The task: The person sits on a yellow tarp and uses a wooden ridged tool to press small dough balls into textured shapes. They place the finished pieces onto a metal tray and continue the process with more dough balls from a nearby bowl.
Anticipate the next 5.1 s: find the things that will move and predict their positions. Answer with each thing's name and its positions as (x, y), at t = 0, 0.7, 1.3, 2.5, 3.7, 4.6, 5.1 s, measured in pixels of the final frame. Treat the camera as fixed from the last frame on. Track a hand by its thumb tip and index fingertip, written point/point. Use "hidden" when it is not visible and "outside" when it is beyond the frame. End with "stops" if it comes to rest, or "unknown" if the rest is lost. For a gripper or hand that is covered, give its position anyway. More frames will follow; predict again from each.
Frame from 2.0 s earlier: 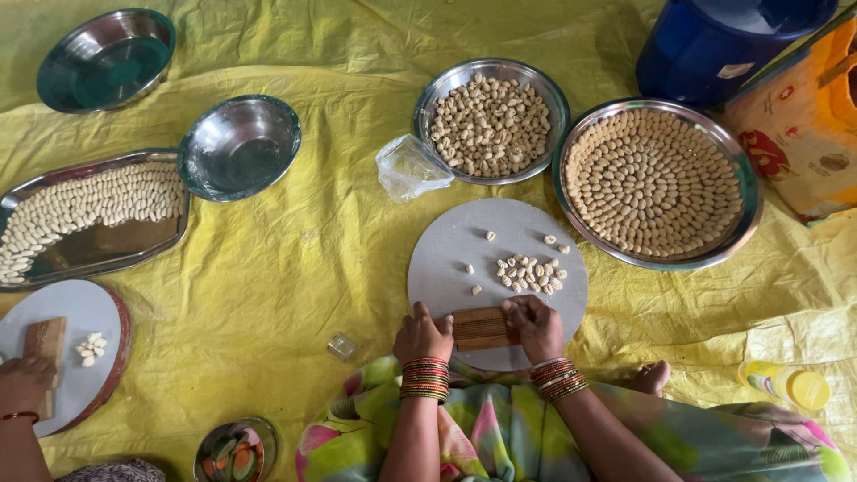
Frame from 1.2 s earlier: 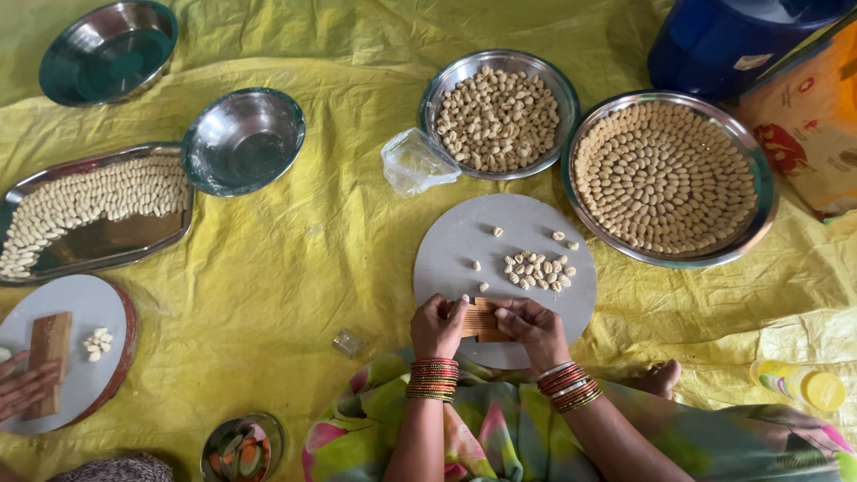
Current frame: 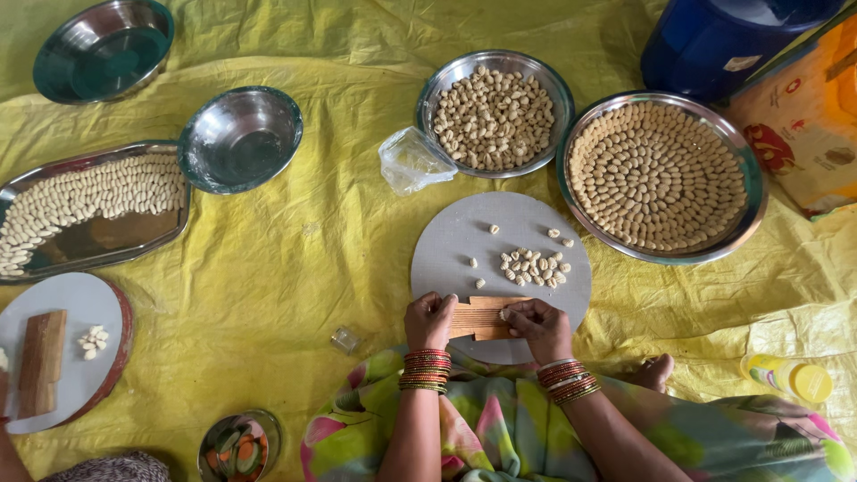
ridged wooden board: (481, 319) (484, 321) (483, 322) (487, 324) (481, 324) (496, 337) (499, 340)
left hand: (452, 296)/(440, 319) (449, 298)/(438, 320) (443, 299)/(437, 313) (437, 307)/(430, 313) (459, 300)/(455, 303) (519, 378)/(489, 305) (522, 375)/(490, 303)
right hand: (508, 312)/(509, 310) (522, 314)/(525, 310) (529, 308)/(523, 306) (536, 301)/(530, 299) (508, 320)/(502, 325) (505, 310)/(499, 313) (527, 309)/(517, 296)

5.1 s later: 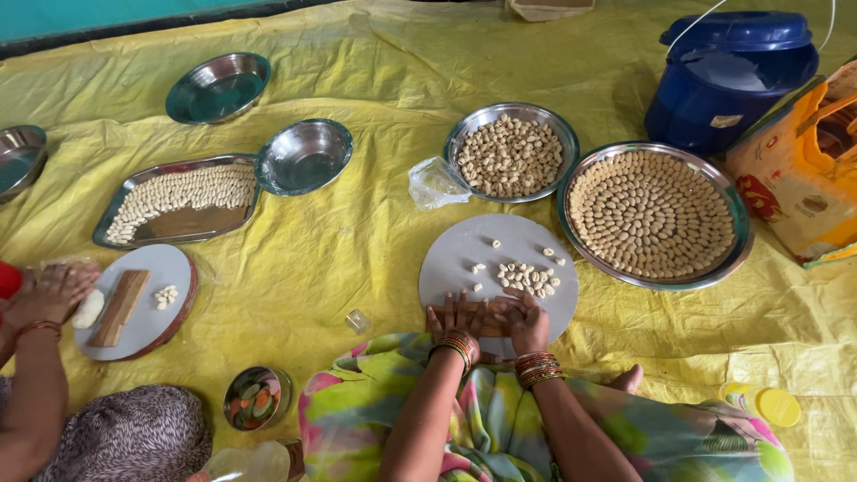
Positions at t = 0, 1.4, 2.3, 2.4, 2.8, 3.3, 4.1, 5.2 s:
ridged wooden board: (482, 319) (465, 313) stops
ridged dough shell: (548, 252) (548, 252) (548, 252) (548, 252) (548, 252) (540, 254) (539, 256) (527, 249)
left hand: (503, 361)/(484, 298) (501, 362)/(482, 294) (503, 361)/(485, 292) (503, 364)/(487, 297) (492, 351)/(478, 302) (464, 291)/(459, 280) stops
right hand: (515, 306)/(507, 293) (488, 315)/(492, 295) (550, 253)/(547, 229) (578, 227)/(581, 202) (576, 246)/(565, 234) (542, 262)/(540, 249) (543, 261)/(542, 254) (553, 261)/(551, 257)

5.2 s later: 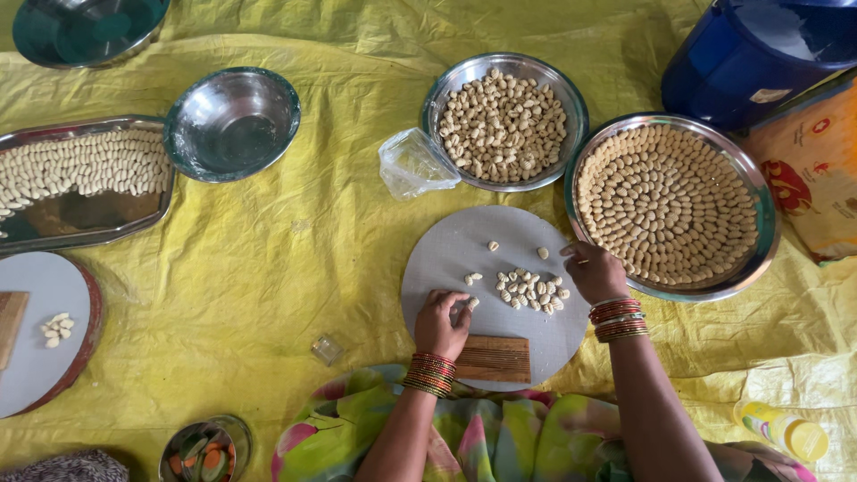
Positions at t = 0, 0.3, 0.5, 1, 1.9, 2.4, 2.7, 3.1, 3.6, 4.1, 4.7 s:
left hand: (470, 308)/(466, 297) (470, 308)/(465, 297) (471, 309)/(467, 297) (472, 311)/(469, 297) (474, 312)/(470, 300) (474, 312)/(471, 299) (475, 314)/(472, 298) (475, 315)/(471, 299) (476, 312)/(472, 298) (454, 289)/(477, 297) (473, 301)/(476, 312)
right hand: (569, 261)/(565, 254) (561, 263)/(560, 251) (569, 263)/(564, 254) (560, 268)/(564, 262) (554, 301)/(577, 313) (572, 290)/(588, 286) (571, 268)/(570, 275) (577, 270)/(578, 275) (566, 282)/(565, 276) (489, 305)/(480, 286) (536, 268)/(539, 254)

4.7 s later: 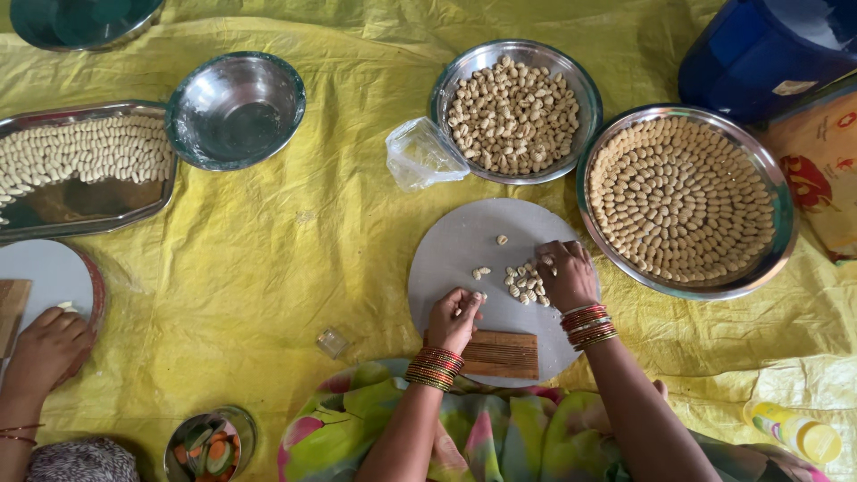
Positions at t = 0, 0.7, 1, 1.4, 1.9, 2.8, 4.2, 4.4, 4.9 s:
right hand: (543, 264)/(546, 249) (532, 277)/(539, 263) (543, 256)/(545, 247) (533, 303)/(550, 252) (531, 295)/(540, 271) (554, 252)/(556, 241) (560, 255)/(560, 253) (513, 292)/(517, 258) (521, 278)/(519, 263)

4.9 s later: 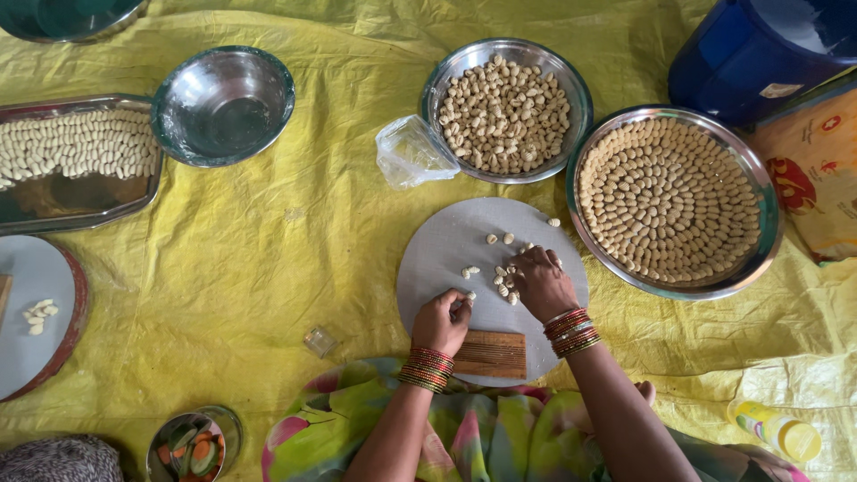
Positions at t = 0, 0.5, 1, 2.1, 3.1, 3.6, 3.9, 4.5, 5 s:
small pale dough piece: (470, 272) (470, 272) (470, 272) (470, 272) (470, 272) (456, 290) hidden hidden hidden
left hand: (470, 303)/(465, 303) (469, 303)/(464, 302) (470, 305)/(465, 302) (471, 305)/(467, 301) (464, 303)/(464, 299) (461, 300)/(457, 292) (454, 297)/(449, 284) (458, 300)/(456, 294) (460, 302)/(458, 300)
right hand: (511, 277)/(509, 262) (574, 235)/(564, 239) (524, 313)/(531, 316) (540, 286)/(536, 279) (490, 288)/(485, 263) (497, 281)/(500, 257) (473, 320)/(465, 300) (520, 289)/(521, 275) (545, 293)/(544, 287)

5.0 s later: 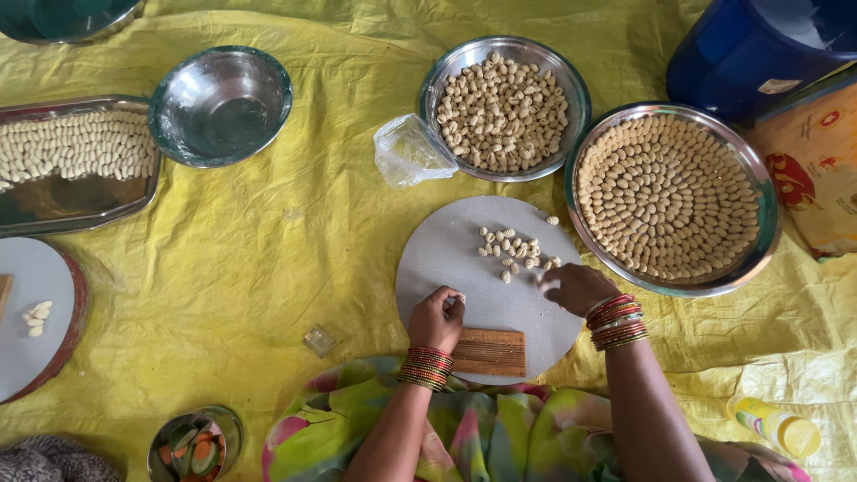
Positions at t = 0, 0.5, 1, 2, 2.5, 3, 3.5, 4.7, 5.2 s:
right hand: (545, 291)/(544, 284) (565, 241)/(567, 214) (567, 239)/(574, 224) (540, 256)/(543, 247) (539, 257)/(542, 253) (574, 243)/(576, 230) (548, 241)/(557, 239) (572, 233)/(567, 243) (515, 273)/(507, 276)

